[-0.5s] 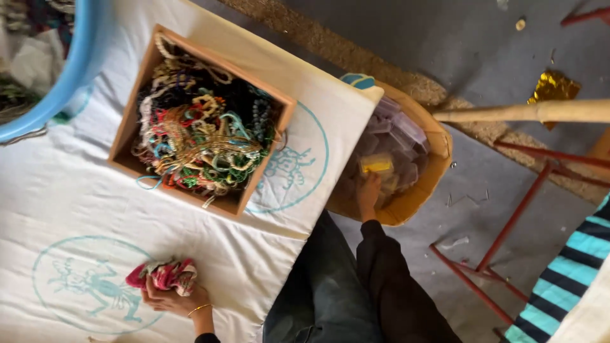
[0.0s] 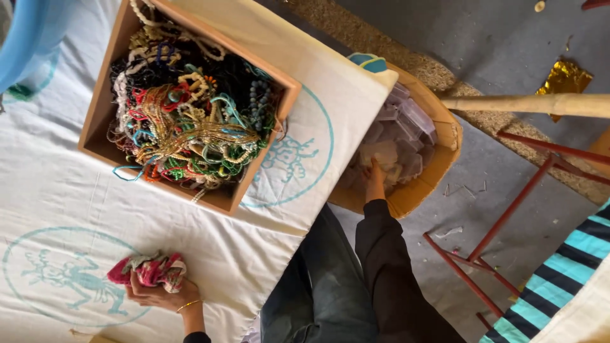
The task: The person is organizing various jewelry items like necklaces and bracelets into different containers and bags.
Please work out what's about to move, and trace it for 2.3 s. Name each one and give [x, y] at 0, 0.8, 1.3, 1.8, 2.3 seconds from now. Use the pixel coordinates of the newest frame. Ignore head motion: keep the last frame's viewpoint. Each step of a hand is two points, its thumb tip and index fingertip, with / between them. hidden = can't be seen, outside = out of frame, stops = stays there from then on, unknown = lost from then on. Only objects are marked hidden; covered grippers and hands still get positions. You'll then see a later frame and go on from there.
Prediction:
pink patterned cloth: [149, 271] [155, 262] [205, 309] outside [200, 335]
clear plastic box with red dot: [378, 154] [399, 167] [288, 214] [160, 305] [141, 290]
left hand: [166, 255]/[132, 272] [176, 250]/[142, 263] [215, 309]/[194, 306] outside [225, 334]/[193, 324]
right hand: [373, 153]/[373, 158] [399, 172]/[400, 172] [298, 236]/[311, 218] [192, 313]/[164, 303] outside/[182, 330]

